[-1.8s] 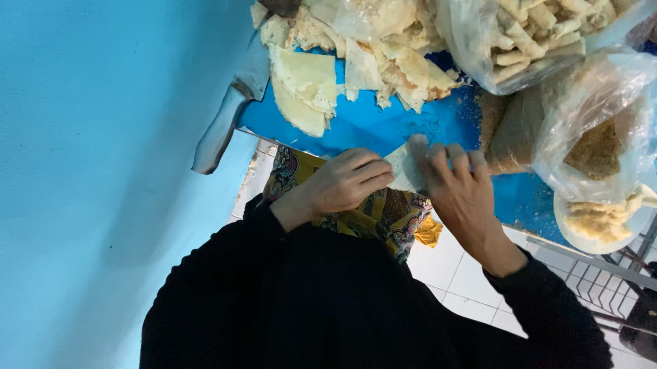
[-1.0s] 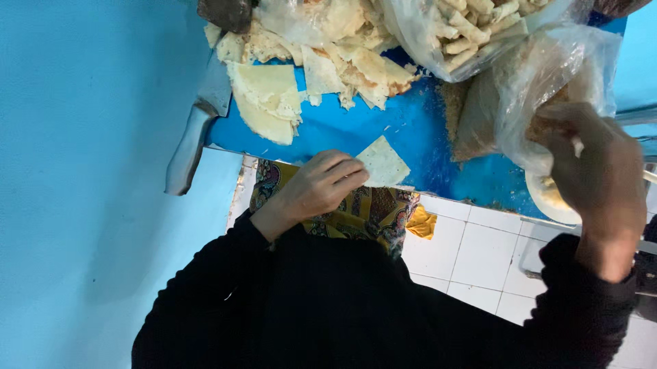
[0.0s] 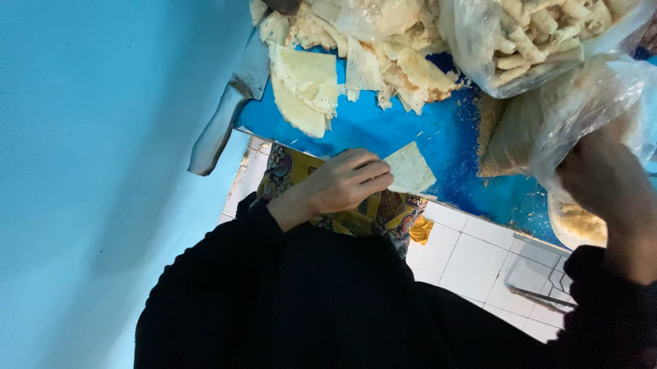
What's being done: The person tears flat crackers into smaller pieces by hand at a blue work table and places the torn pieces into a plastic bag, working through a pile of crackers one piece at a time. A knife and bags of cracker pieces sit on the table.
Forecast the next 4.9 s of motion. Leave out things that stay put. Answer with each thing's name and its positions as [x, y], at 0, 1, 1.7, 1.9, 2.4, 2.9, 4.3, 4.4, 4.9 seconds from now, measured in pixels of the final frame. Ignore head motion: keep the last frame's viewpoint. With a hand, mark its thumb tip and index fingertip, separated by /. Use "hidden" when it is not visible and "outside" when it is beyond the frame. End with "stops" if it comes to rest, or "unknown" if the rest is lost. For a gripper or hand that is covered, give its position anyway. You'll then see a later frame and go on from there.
pale triangular wrapper sheet: [409, 170] [404, 171] [407, 166] [409, 160] [412, 156] [414, 153] hidden hidden hidden
left hand: [379, 185]/[390, 179] [379, 187]/[385, 180] [388, 190]/[400, 182] [395, 177]/[400, 174] [399, 173]/[402, 165] [398, 170]/[402, 162] [317, 132]/[314, 112] [315, 136]/[314, 113] [307, 134]/[311, 116]
right hand: [559, 155]/[570, 151] [431, 182]/[445, 167] [418, 191]/[425, 173] [414, 180]/[422, 152] [420, 175]/[427, 150] [420, 169]/[424, 148] [488, 99]/[519, 68] [453, 95]/[468, 56] [336, 74]/[340, 32]

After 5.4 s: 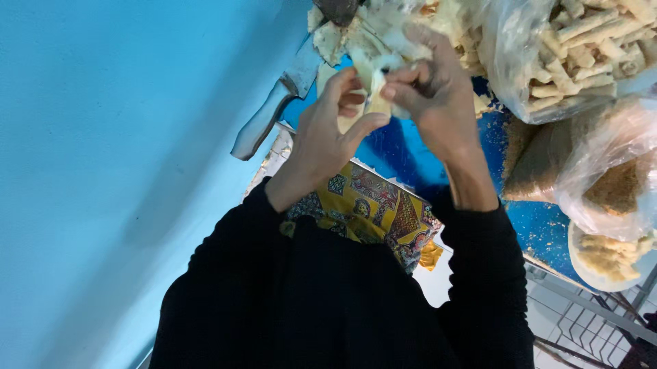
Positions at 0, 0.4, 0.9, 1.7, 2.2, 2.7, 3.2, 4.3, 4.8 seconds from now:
pale triangular wrapper sheet: [357, 108] [376, 106] [410, 124] [446, 163] [429, 175] [430, 188] stops
ragged pale wrapper scrap: [380, 90] [445, 59] [452, 71] stops
small pale wrapper strip: hidden hidden hidden [423, 153] [355, 86] stops
left hand: [378, 116]/[364, 82] [373, 109]/[385, 101] [395, 121]/[411, 115] [419, 152]/[427, 137] [402, 184]/[412, 162] [403, 200]/[411, 195] stops
right hand: [388, 90]/[406, 36] [473, 71]/[509, 27] [426, 135]/[491, 89] [465, 168]/[488, 138] [438, 199]/[447, 176] [456, 192]/[435, 166] [461, 193]/[437, 166] [571, 200]/[578, 195] [576, 192]/[585, 183]

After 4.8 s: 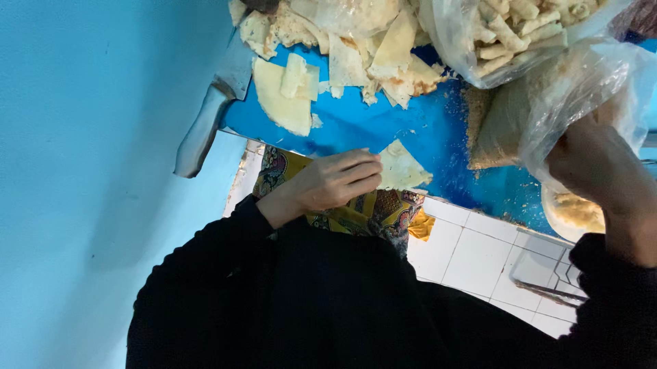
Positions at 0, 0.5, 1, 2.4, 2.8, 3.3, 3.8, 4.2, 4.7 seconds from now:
pale triangular wrapper sheet: [401, 168] [401, 168] [389, 168] [391, 156] [395, 154] [395, 150] [395, 147] [391, 138] hidden
left hand: [369, 184]/[376, 179] [366, 185]/[369, 178] [365, 181]/[364, 177] [379, 182]/[384, 170] [385, 168]/[384, 160] [376, 170]/[378, 161] [382, 175]/[377, 148] [312, 132]/[308, 100] [279, 94]/[284, 89]
right hand: [546, 148]/[555, 137] [422, 170]/[434, 146] [412, 193]/[413, 181] [402, 173]/[409, 135] [397, 171]/[407, 125] [403, 167]/[407, 141] [404, 171]/[404, 137] [403, 143]/[418, 92] [333, 131]/[340, 86]

